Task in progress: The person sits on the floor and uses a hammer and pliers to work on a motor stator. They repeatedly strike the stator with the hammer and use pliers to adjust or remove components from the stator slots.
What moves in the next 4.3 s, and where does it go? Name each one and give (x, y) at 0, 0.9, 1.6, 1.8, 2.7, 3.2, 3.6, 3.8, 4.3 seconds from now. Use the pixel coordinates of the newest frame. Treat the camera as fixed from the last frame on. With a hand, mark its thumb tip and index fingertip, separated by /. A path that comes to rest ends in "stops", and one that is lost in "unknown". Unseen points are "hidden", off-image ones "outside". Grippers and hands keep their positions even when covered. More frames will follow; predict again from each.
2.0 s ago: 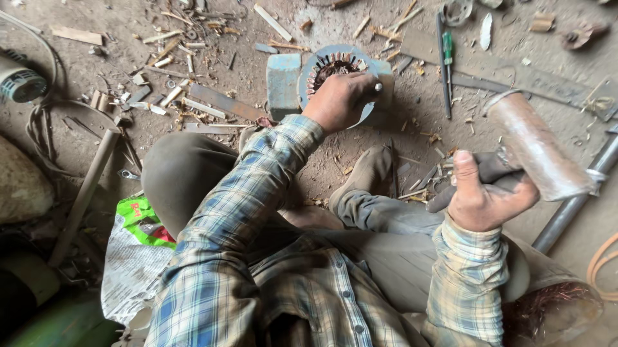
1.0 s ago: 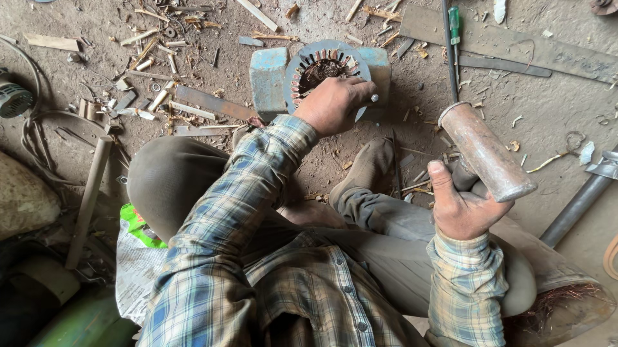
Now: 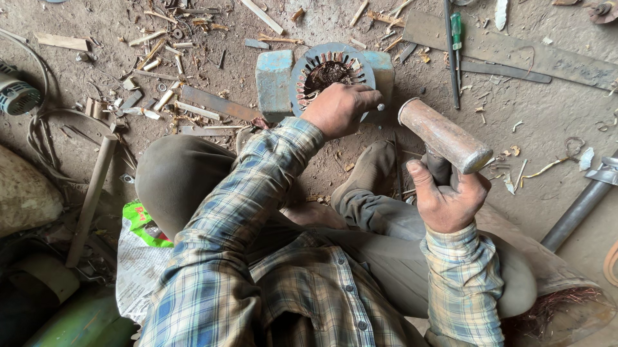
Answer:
metal hammer: (441, 149) (415, 144) (407, 136) (423, 139) (453, 158) (411, 131) (412, 134) (424, 119) (440, 121)
left hand: (364, 110)/(382, 99) (361, 114)/(380, 98) (365, 113)/(379, 100) (366, 111)/(379, 101) (369, 109)/(377, 102) (374, 111)/(370, 103) (377, 110)/(375, 102) (377, 105)/(376, 100) (380, 103)/(380, 97)
right hand: (412, 163)/(433, 143) (403, 158)/(419, 138) (400, 146)/(411, 141) (411, 160)/(424, 143) (433, 172)/(450, 148) (397, 143)/(411, 128) (407, 152)/(422, 133) (413, 141)/(426, 124) (427, 142)/(435, 130)

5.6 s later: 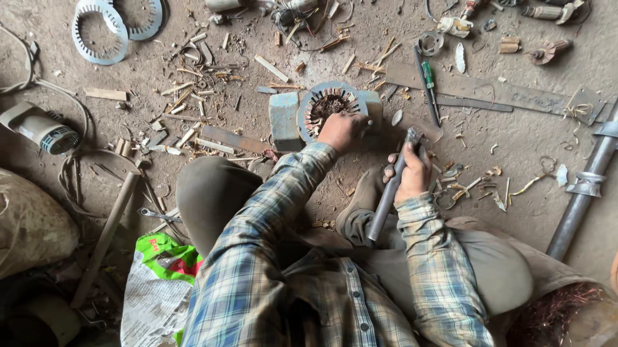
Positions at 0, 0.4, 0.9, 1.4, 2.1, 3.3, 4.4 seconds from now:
metal hammer: (404, 159) (398, 161) (387, 154) (407, 147) (384, 161) stops
left hand: (369, 129)/(368, 120) (376, 116)/(381, 91) (377, 105)/(383, 91) (333, 81)/(320, 65) (331, 82)/(322, 64) (290, 85)/(276, 58) (305, 218)/(296, 197)
right hand: (407, 142)/(405, 145) (406, 143)/(396, 150) (384, 142)/(384, 145) (400, 144)/(404, 140) (405, 100)/(391, 86) (569, 294)/(575, 285) (416, 273)/(426, 278)

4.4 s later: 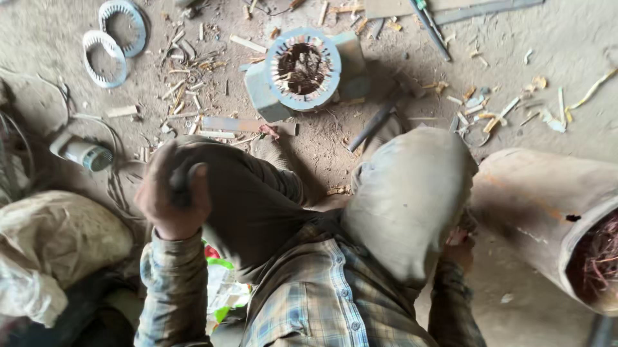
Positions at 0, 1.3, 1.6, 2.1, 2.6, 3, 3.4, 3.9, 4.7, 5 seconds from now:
metal hammer: (381, 116) (381, 116) (381, 116) (378, 118) (374, 119) (380, 122) (341, 158) (338, 149) (363, 112) (382, 133)
red-handled pliers: hidden (334, 108) (332, 111) (323, 106) (323, 107) (323, 105) (316, 103) (309, 101) (290, 64) (340, 119)
left hand: (200, 163)/(171, 140) (307, 133)/(303, 114) (311, 140)/(305, 116) (324, 142)/(322, 141) (323, 140)/(321, 147) (324, 138)/(322, 145) (320, 140)/(321, 145) (315, 143)/(317, 148) (291, 132)/(296, 119) (329, 171)/(326, 173)
right hand: (451, 228)/(468, 232) (324, 131)/(315, 115) (315, 118)/(310, 109) (332, 101)/(312, 106) (347, 121)/(342, 126) (362, 120)/(363, 119) (331, 159)/(328, 140) (335, 168)/(332, 153) (347, 144)/(354, 124) (357, 130)/(370, 113)

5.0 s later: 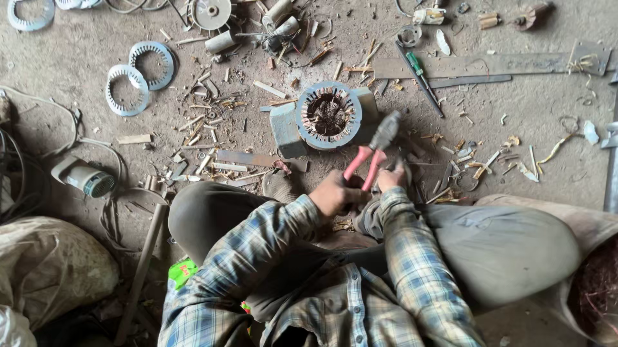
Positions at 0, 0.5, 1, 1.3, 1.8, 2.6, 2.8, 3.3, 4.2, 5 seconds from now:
metal hammer: (398, 166) (389, 167) (380, 168) stops
thin metal punch rod: hidden (414, 145) (424, 114) (403, 103) (362, 82) hidden hidden hidden hidden hidden
red-handled pliers: (374, 150) (392, 170) (346, 183) (339, 175) (327, 162) stops
left hand: (369, 198)/(364, 199) (371, 197)/(383, 190) (361, 203)/(363, 181) (379, 183)/(380, 161) (361, 90)/(363, 84) (345, 82)/(351, 77) (339, 90)/(347, 94) (342, 88)/(339, 96) (355, 100)/(346, 98) (351, 120)/(346, 115)
right hand: (379, 161)/(393, 147) (428, 138)/(419, 134) (417, 118)/(419, 119) (375, 162)/(391, 143) (406, 136)/(410, 133) (384, 154)/(416, 148) (388, 156)/(422, 149) (391, 154)/(429, 152) (388, 157)/(419, 144) (364, 99)/(363, 94)

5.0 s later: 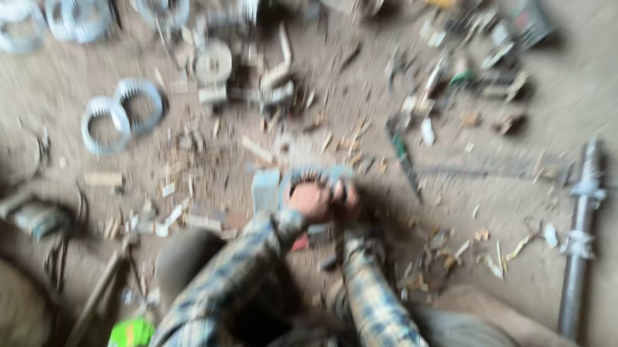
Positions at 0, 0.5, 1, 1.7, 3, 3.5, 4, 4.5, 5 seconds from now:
metal hammer: (333, 261) (333, 261) (333, 261) (362, 242) (480, 253) (465, 215) (431, 196) (423, 194) (419, 191)
thin metal punch rod: hidden (330, 161) (321, 160) (323, 168) (331, 164) (339, 158) (342, 147) stops
left hand: (331, 204)/(326, 199) (334, 158)/(335, 153) (326, 161)/(327, 155) (325, 158)/(328, 141) (330, 166)/(333, 157) (336, 167)/(347, 156) (347, 161)/(348, 146) stops
right hand: (344, 185)/(343, 179) (365, 206)/(364, 199) (368, 212)/(369, 207) (378, 209)/(382, 207) (446, 215)/(465, 197) (430, 199)/(441, 187) (403, 189)/(409, 179) (397, 189)/(404, 177) (394, 188)/(399, 178)

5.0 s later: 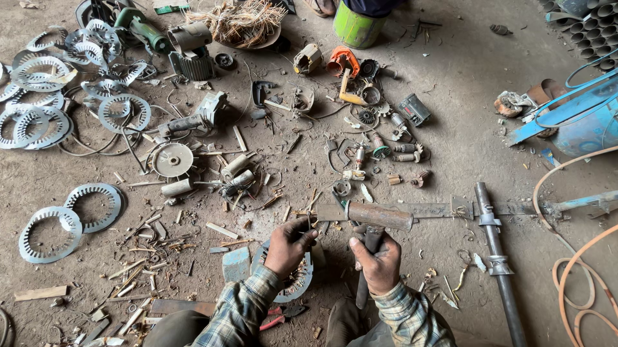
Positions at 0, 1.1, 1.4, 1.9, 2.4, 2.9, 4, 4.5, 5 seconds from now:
metal hammer: (373, 238) (366, 238) (359, 238) (384, 213) (299, 237) (250, 265) (252, 276) (255, 274) (347, 324)
thin metal punch rod: (309, 224) (339, 245) (333, 246) (340, 237) (248, 273) (245, 264) (238, 271) (240, 273) (257, 278)
left hand: (315, 235)/(314, 219) (326, 258)/(336, 245) (328, 257)/(334, 241) (322, 259)/(322, 248) (254, 282)/(254, 281) (250, 279)/(251, 282) (250, 280)/(251, 284) (251, 284)/(249, 291) (266, 304)/(267, 296)
right hand: (355, 242)/(357, 233) (348, 241)/(348, 240) (345, 243)/(344, 242) (363, 212)/(366, 216) (288, 243)/(291, 239) (258, 279)/(258, 264) (260, 286)/(269, 279) (261, 284)/(270, 281) (323, 327)/(332, 314)

